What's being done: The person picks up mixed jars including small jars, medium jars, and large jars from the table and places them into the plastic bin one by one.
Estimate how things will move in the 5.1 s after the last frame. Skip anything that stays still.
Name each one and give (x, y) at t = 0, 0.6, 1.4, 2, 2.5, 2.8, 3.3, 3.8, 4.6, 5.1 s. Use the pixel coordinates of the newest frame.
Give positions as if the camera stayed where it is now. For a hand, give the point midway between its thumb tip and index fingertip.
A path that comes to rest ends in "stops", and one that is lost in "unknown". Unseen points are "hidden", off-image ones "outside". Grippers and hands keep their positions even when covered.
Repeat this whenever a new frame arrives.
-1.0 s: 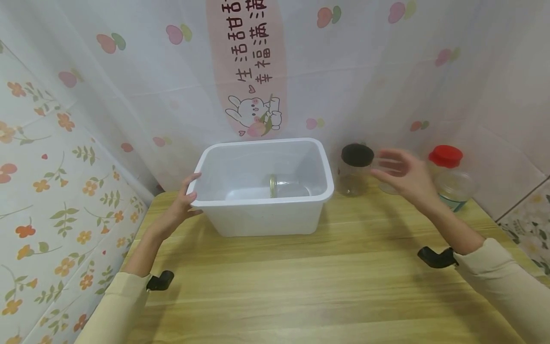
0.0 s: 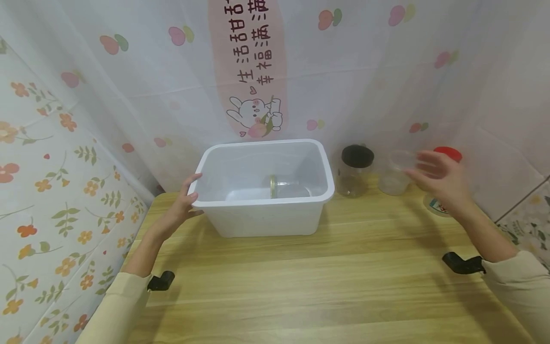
clear jar with teal label: (450, 196) (450, 196) (450, 196) (450, 196) (450, 194) (450, 195) (444, 196) (435, 193) (422, 192) (413, 191)
right hand: (418, 164) (434, 166) (462, 168) (466, 179) (462, 181) (462, 181) (454, 183) (441, 182) (428, 181) (416, 179)

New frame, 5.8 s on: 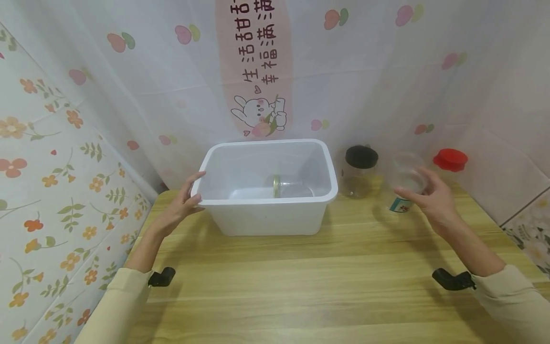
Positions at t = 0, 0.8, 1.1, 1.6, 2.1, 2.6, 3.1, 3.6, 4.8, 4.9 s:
clear jar with teal label: (406, 191) (392, 190) (388, 189) (383, 188) (380, 183) (381, 179) (381, 177) (379, 172) (365, 163) (364, 162)
right hand: (412, 179) (399, 177) (396, 178) (391, 176) (387, 172) (389, 169) (390, 167) (387, 159) (370, 150) (369, 149)

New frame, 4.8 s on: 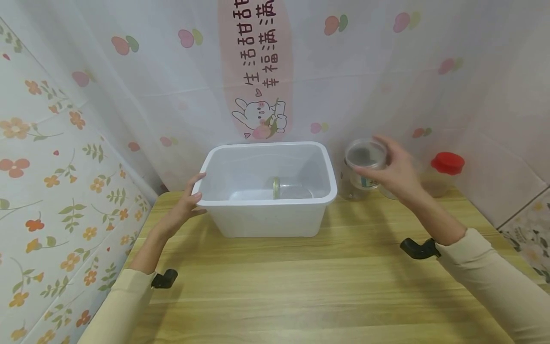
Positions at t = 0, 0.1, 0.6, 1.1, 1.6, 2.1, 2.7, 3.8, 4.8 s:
clear jar with teal label: (364, 165) (363, 165) (357, 163) (354, 158) (348, 155) (342, 150) (337, 148) (318, 153) (297, 168)
right hand: (369, 152) (368, 152) (359, 149) (355, 145) (347, 143) (340, 140) (337, 137) (317, 142) (295, 156)

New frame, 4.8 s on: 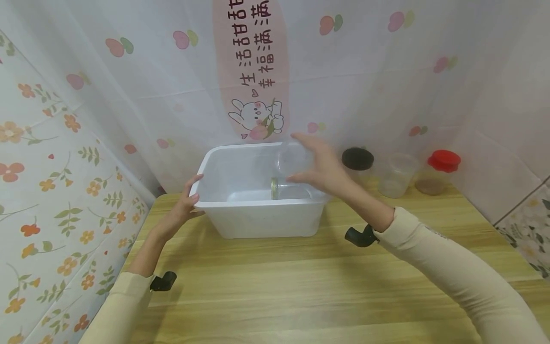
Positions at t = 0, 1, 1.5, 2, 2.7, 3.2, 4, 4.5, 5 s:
clear jar with teal label: (295, 168) (249, 194) stops
right hand: (292, 156) (340, 151) (365, 156) (376, 163) (396, 165) (409, 164) stops

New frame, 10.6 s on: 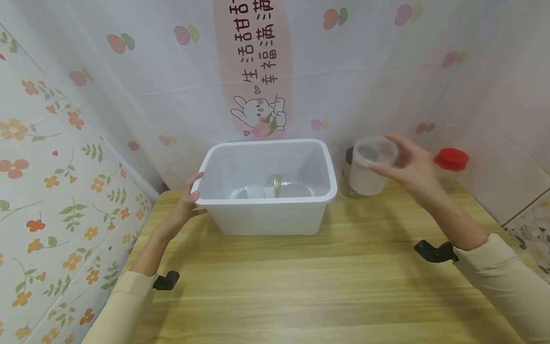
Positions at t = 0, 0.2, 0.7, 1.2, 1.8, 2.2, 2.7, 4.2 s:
frosted plastic jar: (371, 165) (367, 164) (361, 161) (356, 154) (349, 147) (346, 142) (341, 138) (316, 139)
right hand: (382, 151) (377, 150) (369, 146) (361, 139) (350, 134) (345, 128) (341, 124) (315, 126)

